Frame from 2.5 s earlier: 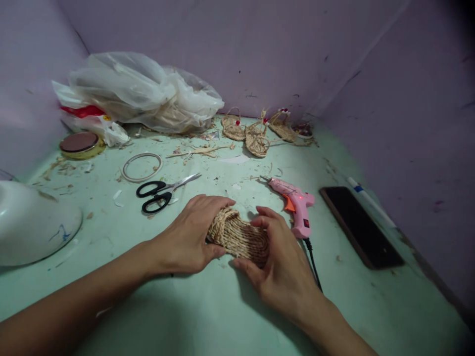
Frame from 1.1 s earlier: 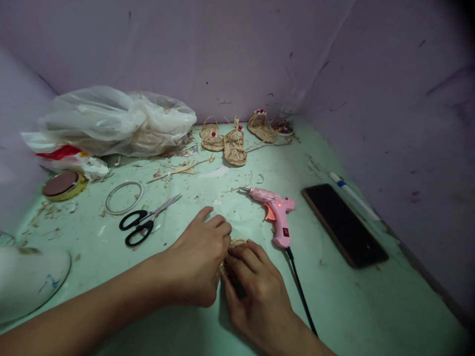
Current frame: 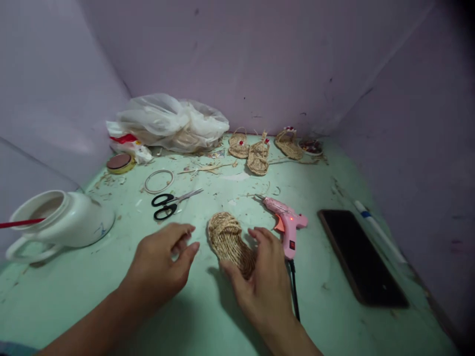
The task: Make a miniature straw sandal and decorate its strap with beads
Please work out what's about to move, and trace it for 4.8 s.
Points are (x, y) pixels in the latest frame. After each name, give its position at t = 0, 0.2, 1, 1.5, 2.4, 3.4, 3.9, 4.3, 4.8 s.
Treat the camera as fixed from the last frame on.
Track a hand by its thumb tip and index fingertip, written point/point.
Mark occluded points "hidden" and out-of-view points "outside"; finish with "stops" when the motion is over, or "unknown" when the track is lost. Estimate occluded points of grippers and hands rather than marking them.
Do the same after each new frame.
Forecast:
miniature woven straw sandal: (232, 246) (226, 247) (221, 244) (222, 247) (221, 241) (213, 248) (207, 234) stops
pink hot glue gun: (286, 217) (286, 217) (286, 217) (286, 217) (286, 217) (285, 220) (293, 216) (254, 234) (252, 233)
left hand: (201, 245)/(201, 234) (213, 252)/(209, 260) (209, 240)/(207, 223) (211, 239)/(215, 226) (210, 231)/(206, 218) (207, 243)/(208, 232) (202, 232)/(203, 218) stops
right hand: (228, 256)/(249, 232) (242, 252)/(245, 233) (237, 245)/(232, 235) (235, 242)/(233, 240) (221, 261)/(229, 240) (277, 234)/(288, 246) (273, 255)/(273, 236) (248, 263)/(251, 264) (246, 260)/(252, 265)

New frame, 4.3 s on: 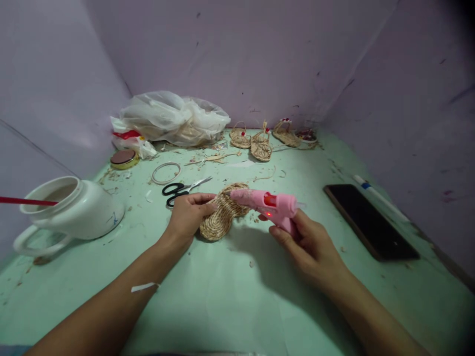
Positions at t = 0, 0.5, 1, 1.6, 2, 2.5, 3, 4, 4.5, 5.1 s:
miniature woven straw sandal: (224, 212) (226, 212) (226, 213) (230, 215) (229, 215) (229, 215) (230, 213) (232, 231) stops
pink hot glue gun: (273, 205) (270, 205) (283, 198) (281, 200) (283, 200) (277, 203) (276, 203) (299, 195) stops
left hand: (223, 206)/(220, 198) (224, 208)/(222, 198) (222, 207)/(222, 199) (227, 199)/(223, 198) (228, 202)/(225, 192) (228, 202)/(223, 193) (229, 201)/(223, 189) (226, 215)/(228, 218) (224, 234)/(229, 222) (223, 235)/(228, 223)
right hand: (273, 228)/(275, 229) (270, 227)/(276, 231) (280, 221)/(278, 223) (280, 222)/(277, 220) (283, 224)/(280, 220) (280, 227)/(281, 227) (278, 227)/(276, 223) (304, 202)/(304, 204) (254, 220)/(253, 211) (257, 224)/(250, 217)

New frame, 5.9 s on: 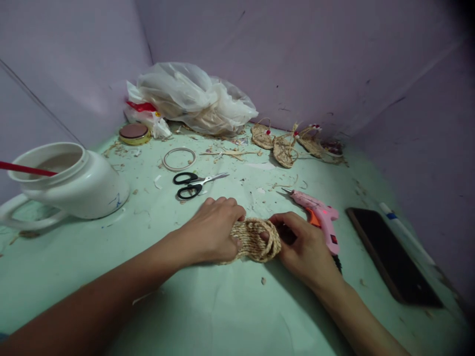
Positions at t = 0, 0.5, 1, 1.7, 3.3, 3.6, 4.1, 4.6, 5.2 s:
left hand: (235, 241)/(242, 228) (238, 243)/(241, 224) (242, 246)/(242, 224) (240, 248)/(242, 232) (239, 248)/(242, 237) (240, 248)/(241, 239) (240, 249)/(241, 234) (241, 247)/(242, 232) (241, 247)/(242, 228)
right hand: (273, 235)/(268, 226) (272, 235)/(268, 227) (272, 235)/(267, 227) (272, 233)/(267, 226) (247, 254)/(242, 254) (248, 255)/(238, 251) (304, 211)/(303, 209) (301, 225)/(291, 223) (313, 214)/(315, 236)

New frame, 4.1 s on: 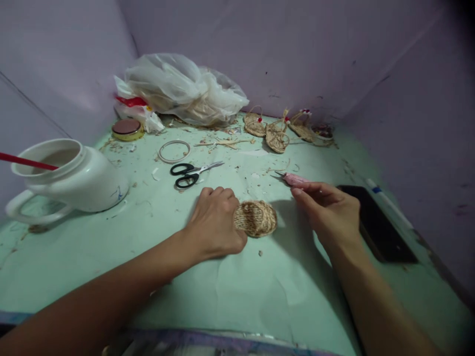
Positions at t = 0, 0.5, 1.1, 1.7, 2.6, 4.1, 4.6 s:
miniature woven straw sandal: (246, 219) (247, 217) (247, 216) (247, 215) (235, 183) (249, 218) (248, 218)
left hand: (238, 228)/(239, 216) (239, 227)/(239, 214) (240, 227)/(239, 211) (239, 227)/(239, 209) (229, 197)/(225, 181) (239, 228)/(242, 210) (239, 228)/(241, 209)
right hand: (295, 189)/(294, 188) (292, 202)/(284, 202) (303, 191)/(305, 211) (304, 190)/(293, 182) (277, 225)/(287, 241) (285, 202)/(285, 202) (305, 191)/(298, 194)

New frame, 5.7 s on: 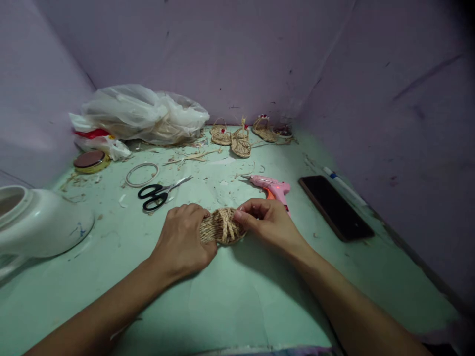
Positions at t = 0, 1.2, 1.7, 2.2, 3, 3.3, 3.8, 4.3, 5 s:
miniature woven straw sandal: (217, 227) (217, 226) (218, 227) (217, 227) (206, 200) (210, 204) (214, 208) (217, 209) (226, 209)
left hand: (209, 237)/(210, 220) (208, 237)/(210, 219) (208, 238)/(212, 223) (209, 238)/(211, 223) (204, 216)/(202, 207) (211, 220)/(211, 214) (213, 221)/(211, 215) (215, 224)/(213, 213) (204, 204)/(202, 201)
right hand: (233, 214)/(235, 219) (249, 205)/(242, 202) (241, 218)/(237, 221) (242, 218)/(237, 220) (222, 223)/(224, 215) (222, 217)/(223, 215) (225, 220)/(227, 220) (229, 223)/(235, 224) (233, 206)/(234, 195)

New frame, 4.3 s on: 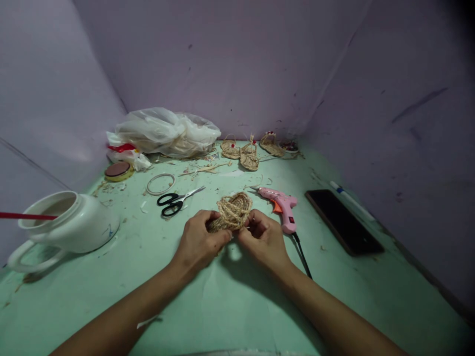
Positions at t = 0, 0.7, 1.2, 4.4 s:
miniature woven straw sandal: (229, 217) (238, 217) (235, 224) (228, 223)
left hand: (227, 231)/(225, 220) (219, 212)/(216, 209) (226, 230)/(220, 240) (221, 255)/(222, 259)
right hand: (240, 230)/(245, 231) (244, 214)/(245, 205) (243, 214)/(246, 213) (221, 259)/(223, 268)

